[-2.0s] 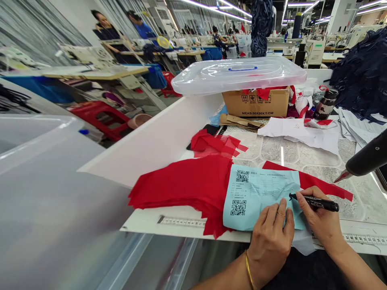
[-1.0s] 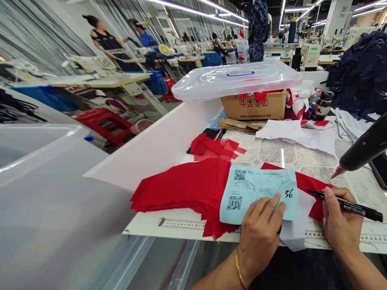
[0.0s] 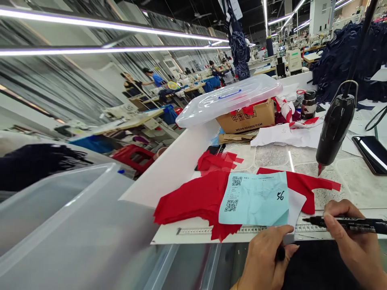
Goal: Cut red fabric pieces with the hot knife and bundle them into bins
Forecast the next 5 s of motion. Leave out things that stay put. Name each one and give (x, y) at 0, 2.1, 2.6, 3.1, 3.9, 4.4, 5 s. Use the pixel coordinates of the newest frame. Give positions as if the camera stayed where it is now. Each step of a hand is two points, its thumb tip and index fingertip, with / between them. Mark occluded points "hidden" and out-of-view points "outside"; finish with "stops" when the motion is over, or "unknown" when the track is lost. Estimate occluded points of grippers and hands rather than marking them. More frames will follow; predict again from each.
black marker pen: (348, 225) hidden hidden hidden (288, 188) (291, 178) (288, 198)
black marker cap: (280, 253) (274, 189) (255, 176) (259, 198) (268, 244) (265, 227) hidden
light blue QR code ticket: (255, 199) (250, 140) stops
white paper pattern marked 56: (295, 209) (280, 212) (284, 198) (280, 213) (279, 236) (275, 233) (270, 240)
left hand: (290, 243)/(292, 231) (278, 190)/(277, 183) (264, 175)/(265, 177) (266, 227)/(270, 228) (276, 227)/(279, 217) (270, 215)/(275, 205) (262, 227)/(268, 216)

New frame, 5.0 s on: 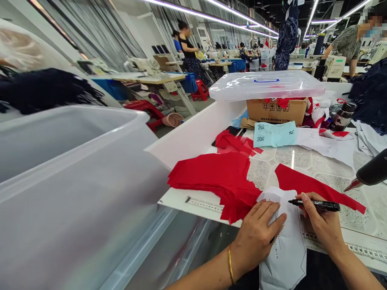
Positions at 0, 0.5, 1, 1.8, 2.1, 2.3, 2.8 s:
black marker pen: (316, 205) (316, 185) (311, 202) (313, 202) (314, 203) (314, 203) (344, 230)
single red fabric piece: (310, 186) (306, 182) (317, 182) stops
left hand: (280, 224)/(287, 216) (280, 223)/(286, 214) (284, 220)/(290, 212) (282, 220)/(289, 212) (282, 219)/(290, 211) (282, 219)/(290, 211) (292, 234)/(287, 234)
right hand: (302, 195)/(295, 200) (305, 179)/(304, 172) (299, 194)/(294, 199) (301, 194)/(296, 197) (302, 194)/(297, 199) (302, 195)/(297, 200) (328, 214)/(319, 215)

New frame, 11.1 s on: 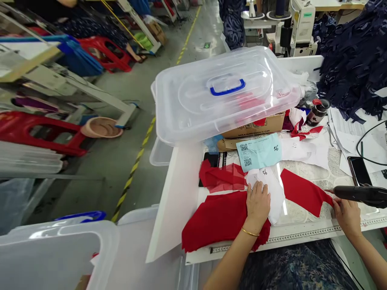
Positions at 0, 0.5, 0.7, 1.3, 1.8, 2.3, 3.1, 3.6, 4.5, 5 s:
white paper pattern marked 56: (268, 193) (275, 196) (273, 191) (262, 209) (218, 236) (224, 220) (227, 218) (218, 216) hidden hidden
stack of red fabric pieces: (221, 219) (221, 219) (221, 219) (221, 219) (221, 219) (221, 219) (220, 231) (219, 240) (221, 257) (239, 226)
left hand: (265, 192)/(266, 186) (282, 203)/(281, 195) (284, 209)/(285, 202) (261, 224)/(248, 201) (196, 243)/(198, 232) (241, 251)/(224, 218) (235, 239)/(226, 216) (225, 233)/(226, 215) (223, 249)/(234, 230) (242, 229)/(245, 211)
right hand: (333, 200)/(333, 201) (333, 207)/(332, 206) (305, 207)/(300, 203) (265, 186)/(262, 190) (230, 217)/(247, 214) (237, 210)/(248, 211) (248, 235)/(248, 221) (229, 247)/(229, 245) (222, 213)/(220, 209) (254, 227)/(249, 215)

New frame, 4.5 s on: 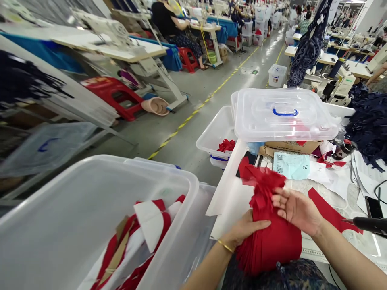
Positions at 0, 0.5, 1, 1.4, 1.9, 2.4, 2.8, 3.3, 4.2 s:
stack of red fabric pieces: (269, 226) (271, 216) (253, 212) (252, 212) (253, 212) (254, 211) (254, 210) (256, 208) (244, 215)
narrow white paper pattern marked 56: (318, 172) (318, 172) (320, 169) (321, 160) (299, 165) stops
wide white paper pattern: (337, 183) (337, 183) (337, 183) (337, 183) (337, 183) (335, 177) (336, 175) (290, 198) (263, 216)
left hand: (270, 222)/(272, 215) (273, 219)/(271, 209) (255, 219)/(252, 215) (253, 220)/(249, 215) (255, 220)/(253, 215) (254, 218)/(253, 214) (255, 217)/(254, 212) (258, 217)/(257, 208) (248, 207)/(256, 204)
right hand: (286, 190)/(277, 190) (284, 221)/(280, 211) (313, 179)/(313, 175) (310, 180)/(312, 169) (302, 188)/(297, 178) (321, 188)/(318, 183) (336, 181)/(335, 175) (297, 187)/(295, 176) (266, 206)/(267, 193)

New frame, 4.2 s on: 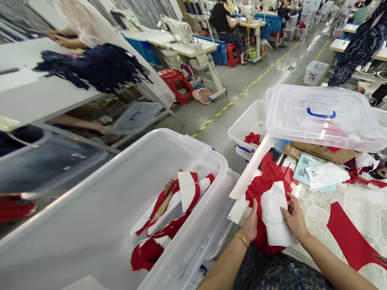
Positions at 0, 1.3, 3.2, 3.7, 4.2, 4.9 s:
stack of red fabric pieces: (260, 208) (267, 211) hidden hidden (272, 219) (276, 206)
wide white paper pattern: (278, 214) (266, 219) hidden hidden (276, 214) (276, 203)
left hand: (265, 201)/(273, 201) (261, 222)/(264, 202) unknown
right hand: (282, 206)/(286, 193) (286, 158)/(285, 159) unknown

